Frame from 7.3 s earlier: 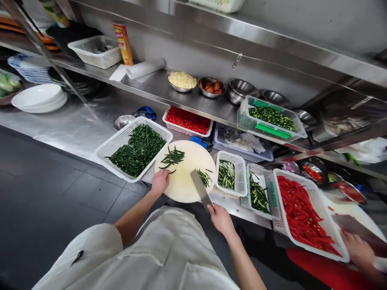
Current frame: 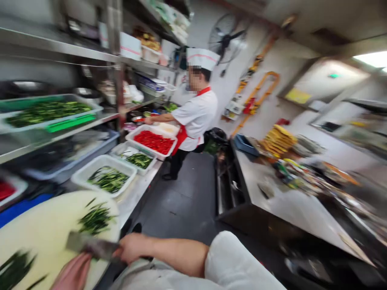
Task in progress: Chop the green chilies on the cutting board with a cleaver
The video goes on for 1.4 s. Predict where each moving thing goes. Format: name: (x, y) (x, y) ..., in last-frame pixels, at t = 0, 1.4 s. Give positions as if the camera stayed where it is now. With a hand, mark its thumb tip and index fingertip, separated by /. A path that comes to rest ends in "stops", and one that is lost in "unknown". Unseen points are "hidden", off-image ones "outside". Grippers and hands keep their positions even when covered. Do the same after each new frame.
right hand: (119, 260)/(124, 259) (113, 249)/(122, 253)

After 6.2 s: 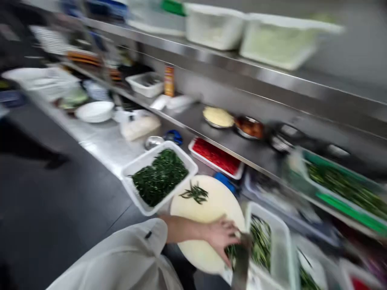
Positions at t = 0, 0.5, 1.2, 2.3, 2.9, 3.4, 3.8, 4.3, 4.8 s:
steel cleaver: hidden hidden (307, 247) (236, 224) (237, 241) (232, 236) (230, 235) (242, 235) (210, 208)
bunch of sliced green chilies: (233, 251) (256, 248) (293, 244) hidden hidden hidden hidden hidden hidden
bunch of whole green chilies: (195, 193) (195, 193) (195, 193) (203, 208) (206, 201) (209, 201) (211, 211) (216, 208) (202, 202)

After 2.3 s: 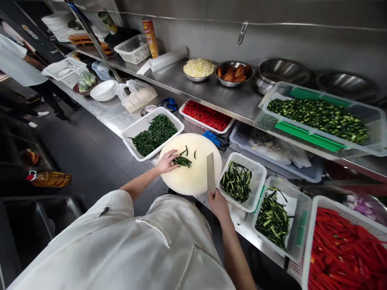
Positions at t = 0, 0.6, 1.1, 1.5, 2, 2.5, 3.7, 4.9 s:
steel cleaver: (211, 174) (206, 184) (204, 182) (201, 180) (212, 180) (187, 160) (202, 187) (204, 182)
bunch of whole green chilies: (181, 160) (185, 155) (186, 154) (182, 160) (189, 159) (182, 156) (175, 153) (175, 153)
left hand: (178, 166)/(180, 157) (178, 161)/(182, 159) (181, 163)/(182, 163) (225, 149)/(224, 148) (193, 151)/(192, 145) (187, 163)/(185, 149) (194, 181)/(198, 182) (190, 173)/(193, 172)
right hand: (209, 192)/(209, 193) (202, 201)/(201, 208) (199, 201)/(201, 199) (200, 201)/(200, 200) (212, 200)/(208, 202) (188, 174)/(189, 176) (206, 209)/(205, 212) (208, 202)/(207, 207)

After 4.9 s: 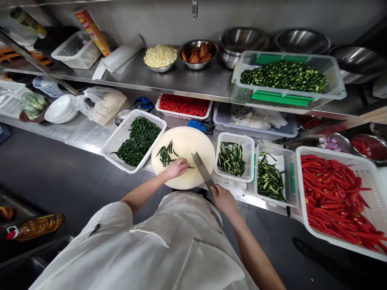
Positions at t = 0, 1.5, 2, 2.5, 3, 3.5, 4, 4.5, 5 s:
left hand: (187, 167)/(190, 165) (177, 163)/(179, 159) (190, 174)/(193, 173) (189, 171)/(193, 169) (179, 159)/(182, 156) (190, 176)/(193, 175) (179, 157)/(179, 155) (173, 155)/(173, 150) (187, 170)/(189, 169)
right hand: (212, 188)/(213, 193) (208, 188)/(209, 191) (211, 193)/(213, 198) (212, 192)/(213, 197) (205, 186)/(206, 191) (208, 192)/(209, 197) (204, 186)/(203, 190) (208, 189)/(207, 192) (206, 189)/(206, 193)

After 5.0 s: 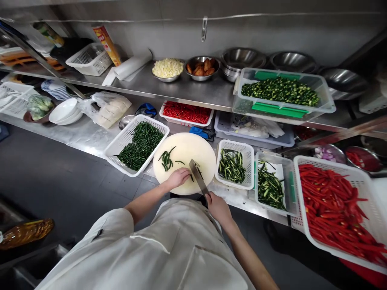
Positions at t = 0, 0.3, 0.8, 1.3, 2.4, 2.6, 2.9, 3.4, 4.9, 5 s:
steel cleaver: (198, 177) (202, 185) (196, 187) (200, 183) (195, 175) (192, 167) (196, 184) (199, 178) (194, 180) (194, 180)
left hand: (188, 175)/(191, 174) (192, 179)/(196, 179) (177, 163)/(181, 162) (191, 180)/(194, 179) (191, 180)/(194, 180) (183, 176)/(188, 175) (172, 166)/(176, 166) (171, 167)/(173, 164) (186, 180)/(189, 179) (187, 180)/(190, 179)
right hand: (207, 195)/(208, 199) (210, 199)/(210, 202) (208, 201)/(207, 206) (208, 196)/(208, 200) (204, 190)/(206, 194) (200, 184)/(201, 188) (206, 197)/(207, 205) stops

